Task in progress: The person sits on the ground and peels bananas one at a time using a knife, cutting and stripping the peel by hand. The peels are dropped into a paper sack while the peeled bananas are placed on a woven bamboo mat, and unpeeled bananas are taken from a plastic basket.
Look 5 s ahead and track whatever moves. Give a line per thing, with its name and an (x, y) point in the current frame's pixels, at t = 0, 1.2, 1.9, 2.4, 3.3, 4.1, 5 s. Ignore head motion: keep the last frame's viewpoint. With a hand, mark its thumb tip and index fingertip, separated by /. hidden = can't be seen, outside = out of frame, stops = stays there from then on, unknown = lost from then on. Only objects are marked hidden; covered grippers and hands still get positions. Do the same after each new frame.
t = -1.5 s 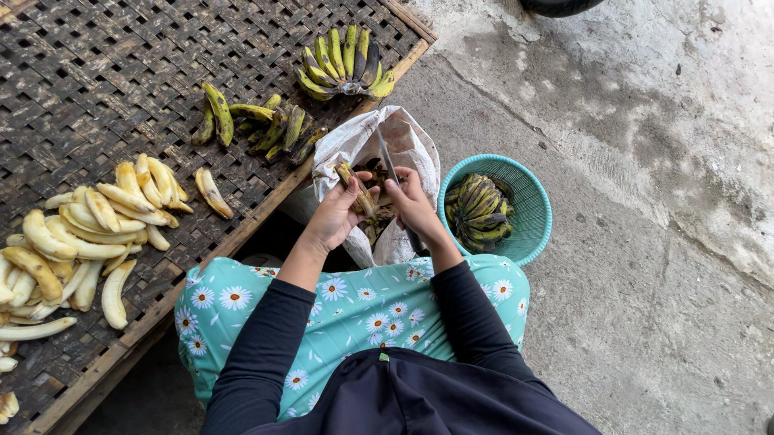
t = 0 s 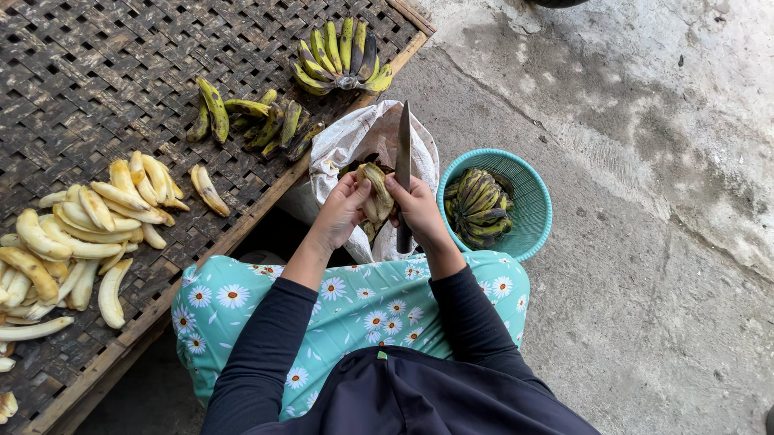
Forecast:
kitchen knife: (404, 169) (409, 172) (332, 204) (311, 210) (329, 180) (397, 157) (388, 157)
small ripe banana: (374, 191) (347, 172) (315, 195) (309, 188) (336, 194) (174, 186) (189, 195)
yellow-green banana: (215, 109) (215, 109) (215, 109) (215, 109) (215, 109) (215, 109) (191, 85)
left hand: (364, 181)/(371, 176) (365, 186)/(366, 168) (285, 167)/(306, 158) (280, 164)/(302, 154) (316, 166)/(336, 155) (200, 178)/(168, 166) (197, 72)/(188, 79)
right hand: (390, 179)/(382, 187) (395, 172)/(395, 163) (345, 221)/(342, 183) (337, 228)/(324, 197) (351, 204)/(345, 172) (408, 180)/(417, 144) (392, 183)/(397, 162)

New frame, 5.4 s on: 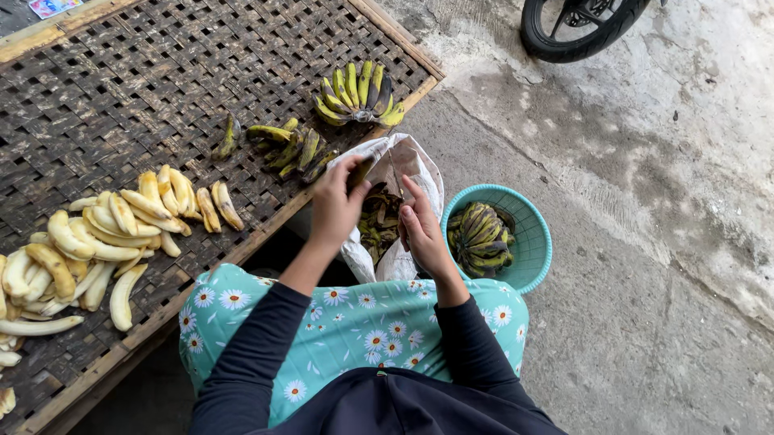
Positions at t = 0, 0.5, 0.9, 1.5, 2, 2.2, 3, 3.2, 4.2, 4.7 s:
kitchen knife: (399, 187) (397, 195) (407, 213) (358, 213) (426, 185) (409, 203) (413, 198) (412, 201) (461, 193) (402, 193)
yellow-green banana: (358, 175) (381, 200) (351, 184) (349, 191) (373, 218) (369, 203) (380, 215) (380, 221) (358, 231) (379, 215)
left hand: (368, 182)/(358, 160) (372, 208)/(378, 192) (361, 189)/(344, 171) (346, 188)/(351, 182) (367, 221)/(384, 203) (362, 202)/(375, 190) (373, 201)/(380, 205) (374, 204)/(378, 205) (365, 213)/(363, 204) (383, 226)/(379, 204)
right hand: (404, 211)/(405, 181) (393, 209)/(394, 196) (417, 199)/(399, 213) (372, 230)/(372, 195) (426, 187)/(422, 169) (411, 199)/(411, 187) (398, 205)/(393, 206) (396, 209)/(392, 210) (439, 186)/(438, 183) (385, 208)/(387, 203)

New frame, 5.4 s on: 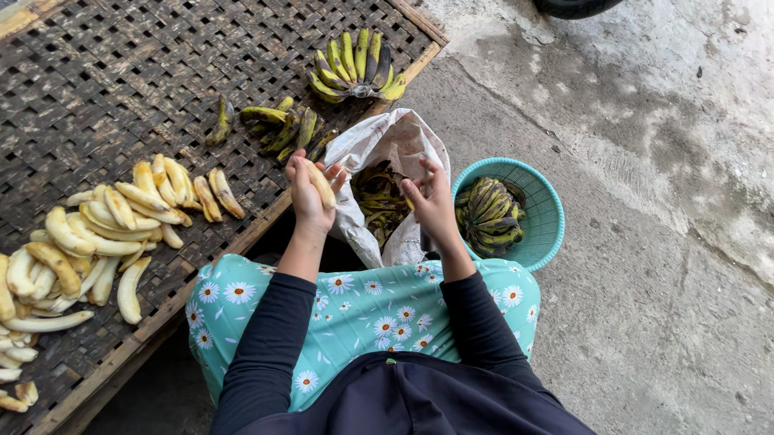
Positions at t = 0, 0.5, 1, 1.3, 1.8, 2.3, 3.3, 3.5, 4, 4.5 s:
kitchen knife: (424, 187) (325, 220) (329, 216) (332, 208) (338, 199) (337, 185) (410, 163) (416, 179) (407, 160) (383, 172)
yellow-green banana: (319, 184) (318, 195) (324, 194) (330, 198) (343, 203) (348, 205) (212, 187) stops
small dark green banana: (223, 122) (223, 122) (223, 122) (223, 122) (223, 122) (223, 122) (223, 108) (222, 109) (296, 87) (379, 172)
left hand: (295, 157)/(304, 151) (288, 173)/(306, 164) (297, 171)/(313, 164) (309, 174)/(325, 168) (334, 176)/(344, 171) (327, 174)/(351, 167) (237, 111)/(201, 91) (238, 126)/(211, 103) (310, 93)/(310, 98) (368, 176)/(372, 162)
right hand: (409, 177)/(418, 159) (346, 237)/(334, 205) (348, 232)/(337, 202) (350, 228)/(341, 197) (357, 218)/(351, 187) (359, 210)/(354, 179) (414, 187)/(428, 157) (408, 188)/(426, 158) (408, 186)/(421, 155) (391, 192)/(396, 162)

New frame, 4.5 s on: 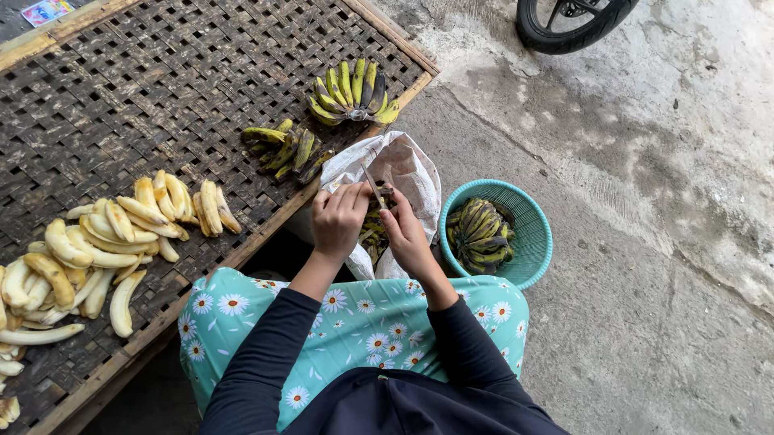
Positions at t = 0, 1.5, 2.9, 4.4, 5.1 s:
kitchen knife: (376, 192) (346, 221) (366, 216) (395, 206) (396, 197)
small dark green banana: (373, 191) (342, 201) (365, 212) (370, 219) (377, 197)
left hand: (361, 196)/(366, 182) (336, 188)/(351, 197) (358, 225)/(375, 208) (366, 238)/(379, 211) (378, 208)/(375, 188)
right hand: (383, 211)/(389, 182) (361, 236)/(359, 196) (383, 232)/(376, 193) (399, 198)/(387, 181) (381, 201)/(385, 188)

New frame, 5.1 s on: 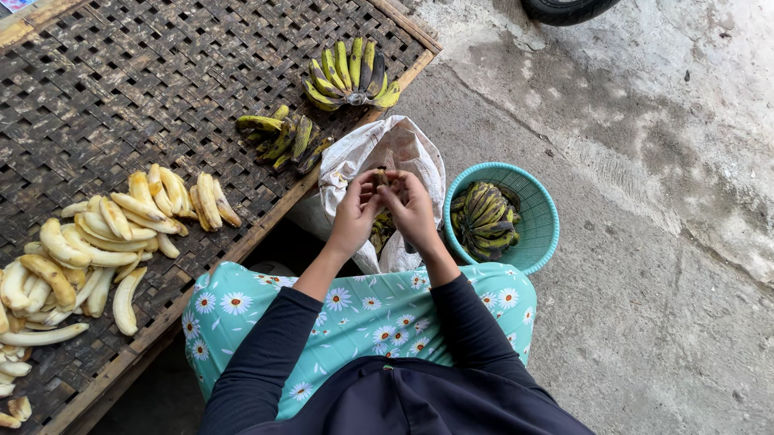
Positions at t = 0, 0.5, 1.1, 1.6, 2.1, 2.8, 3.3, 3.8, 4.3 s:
kitchen knife: (398, 184) (418, 178) (412, 185) (402, 167) (419, 168) (413, 171) (419, 180) (357, 217) (328, 217)
small dark green banana: (379, 185) (386, 197) (376, 199) (351, 188) (371, 182) (358, 182) (375, 196) (312, 203) (301, 198)
left hand: (380, 195)/(376, 174) (371, 193)/(383, 183) (374, 189)/(381, 186) (340, 179)/(351, 169) (362, 193)/(363, 171) (345, 184)/(360, 176) (349, 180)/(382, 187) (299, 178)/(317, 169) (294, 175)/(311, 167)
right hand: (383, 188)/(386, 174) (405, 177)/(397, 186) (401, 184)/(394, 191) (394, 190)/(405, 178) (405, 183)/(411, 184) (420, 194)/(428, 192) (396, 191)/(394, 183) (357, 225)/(348, 193) (349, 234)/(335, 204)

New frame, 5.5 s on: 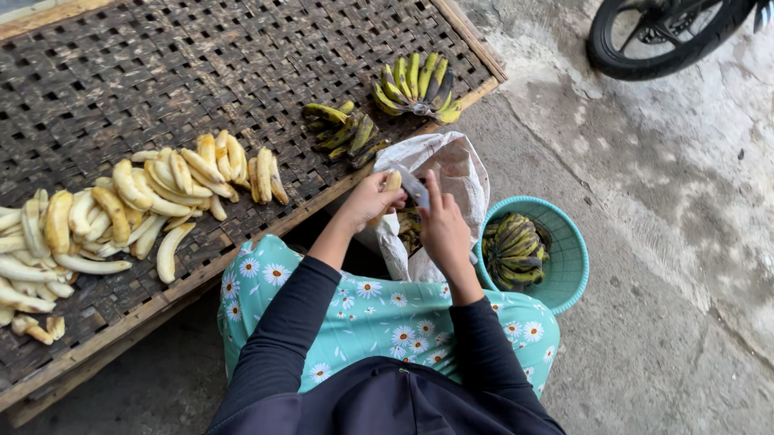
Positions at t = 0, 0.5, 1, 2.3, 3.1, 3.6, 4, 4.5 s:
kitchen knife: (412, 187) (448, 190) (444, 180) (467, 187) (456, 200) (488, 204) (443, 205) (447, 203)
small dark green banana: (391, 182) (308, 185) stops
curved yellow-green banana: (327, 112) (327, 112) (322, 89) (418, 214) (427, 199) (386, 177) (408, 193) (419, 202)
left hand: (403, 192)/(401, 179) (286, 126)/(281, 106) (325, 83)/(323, 88) (409, 219)/(427, 194) (428, 214)/(431, 188) (372, 172)/(379, 161) (405, 190)/(405, 178) (416, 193)/(416, 184)
right hand: (421, 210)/(432, 172) (450, 210)/(465, 179) (447, 204)/(469, 173) (462, 184)/(457, 182) (434, 201)/(434, 193) (481, 192)/(476, 192) (424, 204)/(427, 193) (434, 204)/(431, 208)

